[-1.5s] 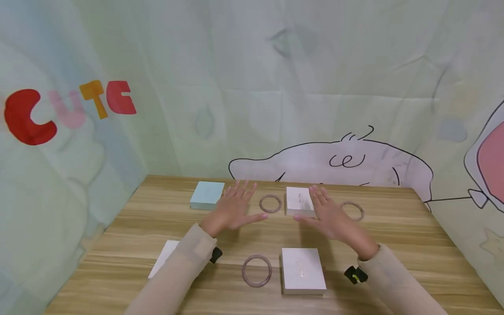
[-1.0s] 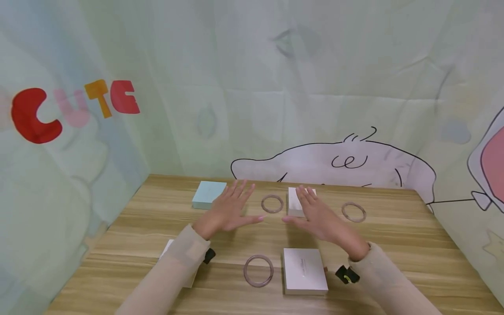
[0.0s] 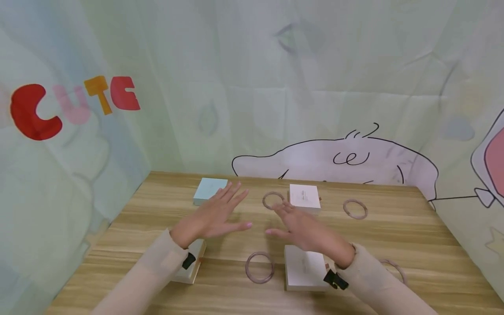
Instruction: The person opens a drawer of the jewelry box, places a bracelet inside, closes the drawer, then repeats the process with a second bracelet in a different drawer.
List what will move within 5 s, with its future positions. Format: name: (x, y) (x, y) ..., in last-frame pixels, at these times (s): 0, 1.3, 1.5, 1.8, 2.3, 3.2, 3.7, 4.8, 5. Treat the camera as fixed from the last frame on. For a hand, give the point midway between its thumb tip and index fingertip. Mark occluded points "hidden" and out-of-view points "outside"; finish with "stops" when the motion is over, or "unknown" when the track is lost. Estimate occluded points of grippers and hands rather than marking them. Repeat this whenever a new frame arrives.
left hand: (240, 205) (214, 234) (208, 236) (201, 243) (196, 250) (191, 258) stops
right hand: (259, 216) (230, 243) (225, 241) (220, 243) (211, 251) (201, 257) (195, 260) stops

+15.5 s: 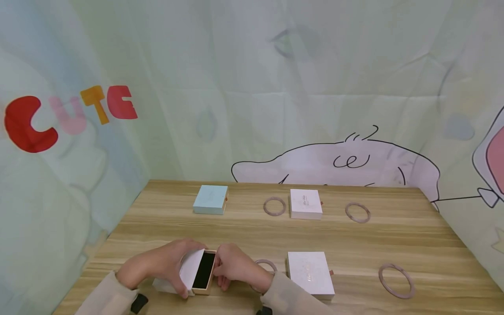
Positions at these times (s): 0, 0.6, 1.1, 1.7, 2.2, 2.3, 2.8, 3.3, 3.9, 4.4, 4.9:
right hand: (208, 272) (209, 273) (211, 273) (213, 272) (214, 272) (214, 272) (215, 272) (217, 272) (220, 272) (221, 272) (225, 272)

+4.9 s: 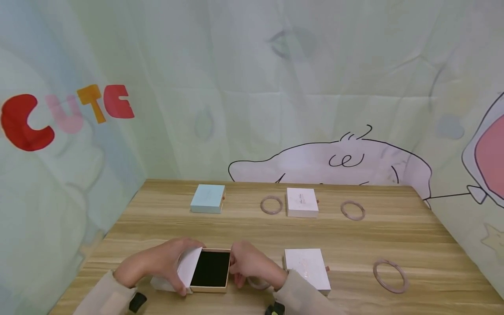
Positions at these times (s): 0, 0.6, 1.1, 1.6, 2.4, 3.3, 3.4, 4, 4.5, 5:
right hand: (223, 270) (227, 271) (227, 271) (228, 267) (234, 265) (244, 273) (245, 274) (244, 277) (242, 275) (240, 268)

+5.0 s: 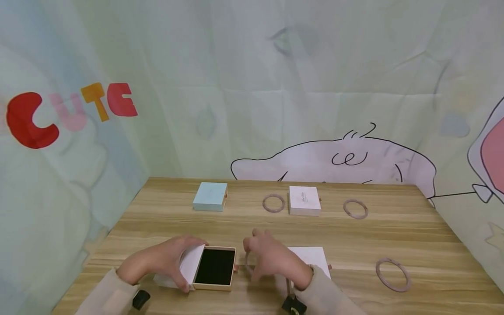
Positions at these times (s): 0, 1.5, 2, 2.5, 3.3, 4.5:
mauve bracelet: (260, 262) (238, 259) (229, 259) (222, 262) (217, 266) (213, 268)
right hand: (242, 266) (219, 263) (211, 264) (204, 265) (199, 272) (197, 272)

